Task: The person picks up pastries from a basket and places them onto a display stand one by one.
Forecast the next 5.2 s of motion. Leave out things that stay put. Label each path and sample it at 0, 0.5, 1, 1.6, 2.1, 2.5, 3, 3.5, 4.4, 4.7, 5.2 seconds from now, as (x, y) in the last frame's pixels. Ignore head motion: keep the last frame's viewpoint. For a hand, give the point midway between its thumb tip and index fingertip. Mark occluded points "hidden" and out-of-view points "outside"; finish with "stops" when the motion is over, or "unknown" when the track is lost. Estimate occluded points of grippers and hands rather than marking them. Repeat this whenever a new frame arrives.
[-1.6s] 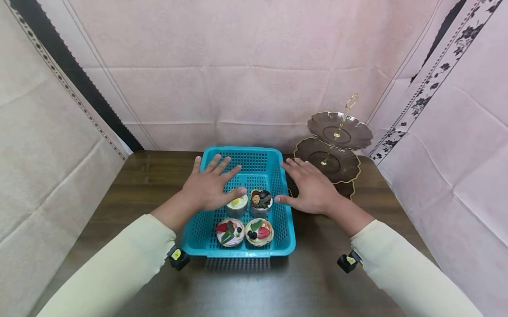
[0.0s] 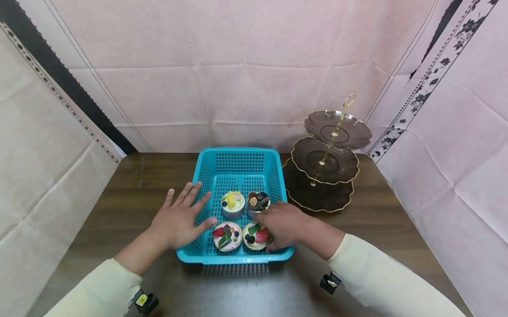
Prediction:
cream cupcake with strawberry and leaf: (256, 236) (255, 236) (255, 237) (254, 227) (263, 209) (275, 193) (304, 167) (328, 152) (356, 132) (363, 129) (365, 127)
right hand: (258, 234) (259, 237) (257, 238) (255, 226) (260, 208) (275, 192) (305, 169) (328, 155) (355, 133) (362, 131) (364, 128)

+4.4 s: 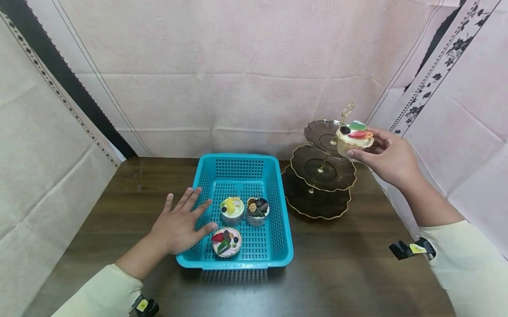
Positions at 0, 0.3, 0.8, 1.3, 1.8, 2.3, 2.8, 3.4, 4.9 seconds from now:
right hand: (353, 142) (359, 139) (361, 137) (359, 135) (355, 136) (362, 130) (347, 135) (291, 181) (237, 238)

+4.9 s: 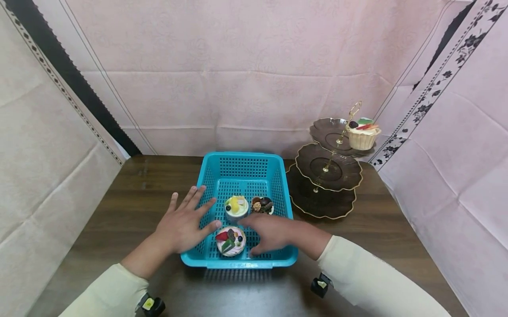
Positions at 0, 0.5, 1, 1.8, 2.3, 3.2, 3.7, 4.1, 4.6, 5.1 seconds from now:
pink frosted cupcake with berries: (231, 241) (231, 241) (230, 242) (236, 236) (254, 220) (306, 172) (336, 145) (341, 138) stops
right hand: (241, 237) (235, 238) (231, 241) (233, 237) (252, 219) (305, 172) (336, 146) (340, 138) stops

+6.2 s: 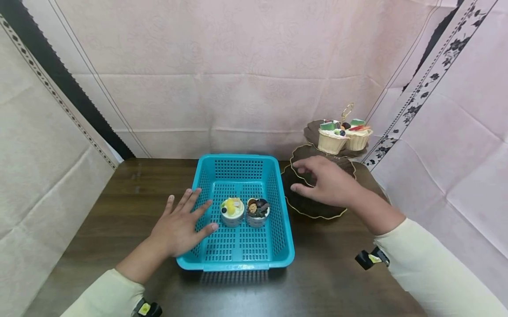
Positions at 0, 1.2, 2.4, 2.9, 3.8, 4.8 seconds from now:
chocolate-topped pastry: (257, 211) (256, 211) (256, 205) (259, 193) (279, 182) (316, 179)
right hand: (291, 177) (260, 211) (256, 204) (258, 191) (281, 181) (319, 178)

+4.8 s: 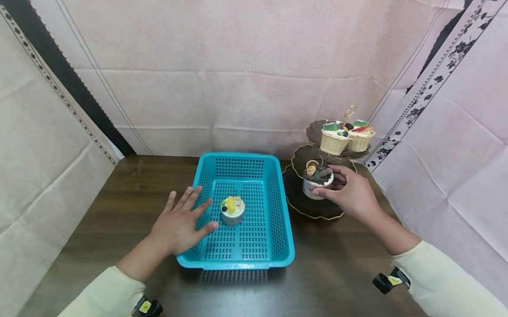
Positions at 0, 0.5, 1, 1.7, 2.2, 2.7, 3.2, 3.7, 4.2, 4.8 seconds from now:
chocolate-topped pastry: (317, 180) (333, 180) (344, 179) (347, 177) (343, 175) (341, 174) (336, 173) stops
right hand: (320, 178) (334, 180) (341, 179) (349, 173) (345, 171) (345, 171) (343, 177) (312, 191) (284, 198) (264, 201)

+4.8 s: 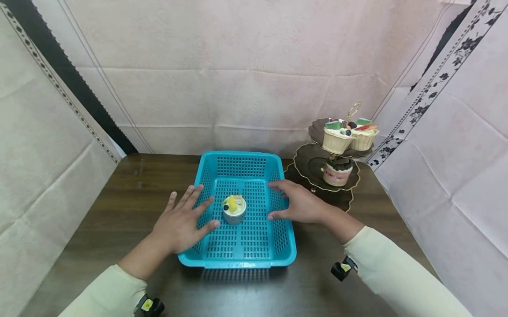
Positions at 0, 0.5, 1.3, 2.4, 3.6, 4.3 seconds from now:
white pastry with yellow fruit topping: (234, 209) (234, 209) (234, 209) (234, 209) (244, 196) (277, 193)
right hand: (266, 200) (251, 206) (242, 208) (235, 207) (245, 196) (278, 193)

